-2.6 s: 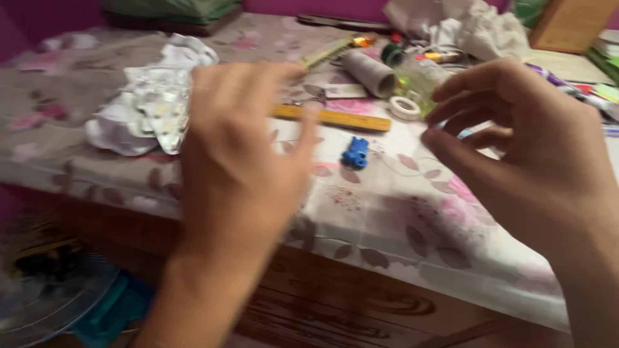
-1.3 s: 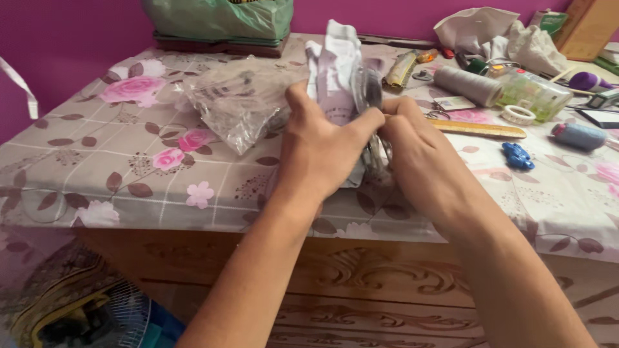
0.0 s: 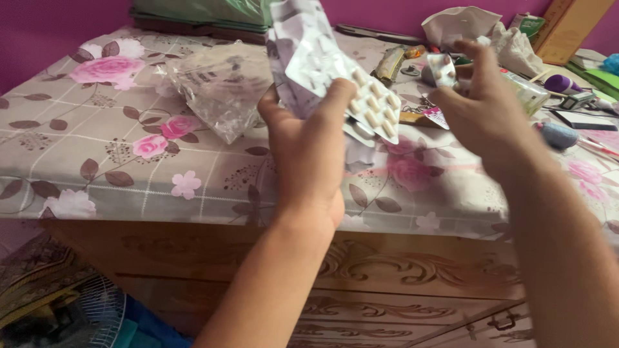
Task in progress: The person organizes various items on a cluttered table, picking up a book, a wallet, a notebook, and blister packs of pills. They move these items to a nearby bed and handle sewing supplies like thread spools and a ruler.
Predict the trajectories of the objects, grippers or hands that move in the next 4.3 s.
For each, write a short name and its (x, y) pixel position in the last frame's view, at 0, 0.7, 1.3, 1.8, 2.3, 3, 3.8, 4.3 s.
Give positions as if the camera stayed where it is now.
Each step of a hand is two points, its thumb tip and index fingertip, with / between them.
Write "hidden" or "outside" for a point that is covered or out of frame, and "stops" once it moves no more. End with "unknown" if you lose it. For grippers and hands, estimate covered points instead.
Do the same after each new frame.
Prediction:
bundle of pill blister packs with white wrapper: (324, 82) (256, 81) (263, 100) (282, 100) (468, 120) outside outside outside
silver and maroon pill strips: (445, 82) (407, 88) (355, 130) (376, 88) (613, 113) outside outside outside
left hand: (353, 88)/(303, 81) (246, 71)/(242, 56) (262, 101)/(239, 82) (279, 98)/(255, 82) (493, 126)/(423, 102) outside outside outside
right hand: (434, 95)/(451, 52) (416, 90)/(414, 82) (348, 153)/(356, 120) (370, 108)/(394, 100) (581, 98)/(560, 87) outside outside outside

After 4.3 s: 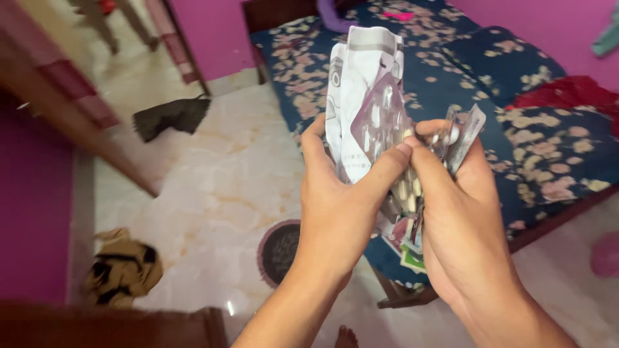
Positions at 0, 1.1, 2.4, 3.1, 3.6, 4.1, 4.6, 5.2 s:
bundle of pill blister packs with white wrapper: (372, 121) (464, 82) (544, 113) (520, 107) (520, 107) hidden hidden hidden
silver and maroon pill strips: (453, 145) (492, 112) (530, 144) hidden hidden hidden hidden hidden
left hand: (400, 149)/(344, 118) (465, 88)/(451, 80) (527, 120)/(558, 101) (525, 106)/(546, 94) (550, 127)/(590, 108) (550, 240)/outside (331, 292)/(356, 336) outside
right hand: (416, 147)/(420, 134) (472, 103)/(478, 109) (523, 134)/(548, 155) (521, 122)/(559, 127) (530, 138)/(584, 142) (520, 245)/(574, 274) (314, 268)/(251, 264) outside

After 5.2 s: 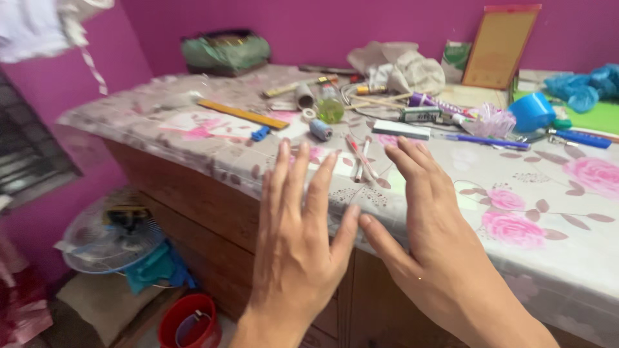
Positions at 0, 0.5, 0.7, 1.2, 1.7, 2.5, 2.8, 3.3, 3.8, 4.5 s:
blue thread spool: (320, 130) (320, 130) (320, 130) (329, 127) (328, 140) (322, 152) (323, 150) (323, 148) (323, 148) (316, 150)
bunch of red and white pens: (361, 159) (361, 159) (361, 159) (361, 159) (361, 159) (377, 131) (378, 100) (364, 55) (357, 89) (480, 127)
left hand: (357, 214)/(329, 158) (303, 110)/(292, 112) (284, 104)/(274, 104) (291, 119)/(286, 97) (297, 126)/(304, 105) (296, 133)/(299, 123) (299, 135)/(300, 119) (298, 131)/(295, 120) (299, 131)/(297, 121) (301, 132)/(302, 121)
right hand: (364, 226)/(394, 152) (365, 119)/(372, 111) (369, 116)/(380, 130) (320, 126)/(330, 105) (336, 122)/(346, 110) (378, 134)/(390, 136) (373, 117)/(390, 120) (349, 70)/(358, 75) (346, 100)/(352, 104) (484, 144)/(494, 131)

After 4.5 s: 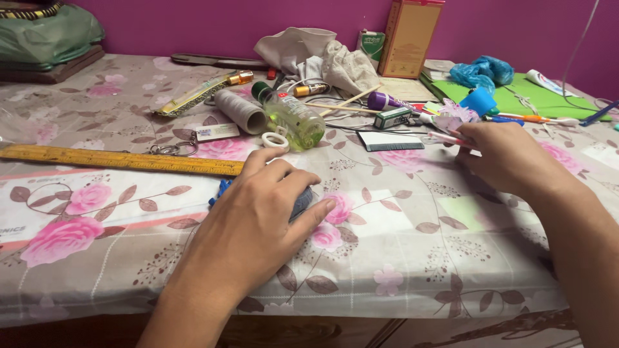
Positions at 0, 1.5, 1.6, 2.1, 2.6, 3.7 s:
bunch of red and white pens: (453, 140) (303, 93) (286, 96) (165, 113) (261, 52) (266, 140)
blue pen: hidden (306, 106) (287, 110) (156, 136) (259, 65) (258, 138)
yellow wooden ruler: (126, 160) (126, 160) (126, 160) (96, 187) (117, 186) (120, 184)
small blue plastic toy: (221, 192) (216, 194) (209, 195) (207, 257) stops
clear bottle with green cap: (291, 116) (279, 117) (269, 118) (125, 167) (110, 152) (125, 144)
large grey thread spool: (241, 111) (241, 111) (241, 111) (106, 125) (120, 123) (119, 122)
left hand: (330, 208)/(310, 182) (203, 203)/(189, 177) (190, 205)/(176, 179) (141, 179)/(99, 109) (157, 181)/(129, 119) (165, 178)/(137, 118)
right hand: (461, 157)/(463, 142) (288, 125)/(322, 98) (274, 131)/(310, 112) (146, 149)/(197, 143) (258, 84)/(278, 79) (260, 161)/(270, 142)

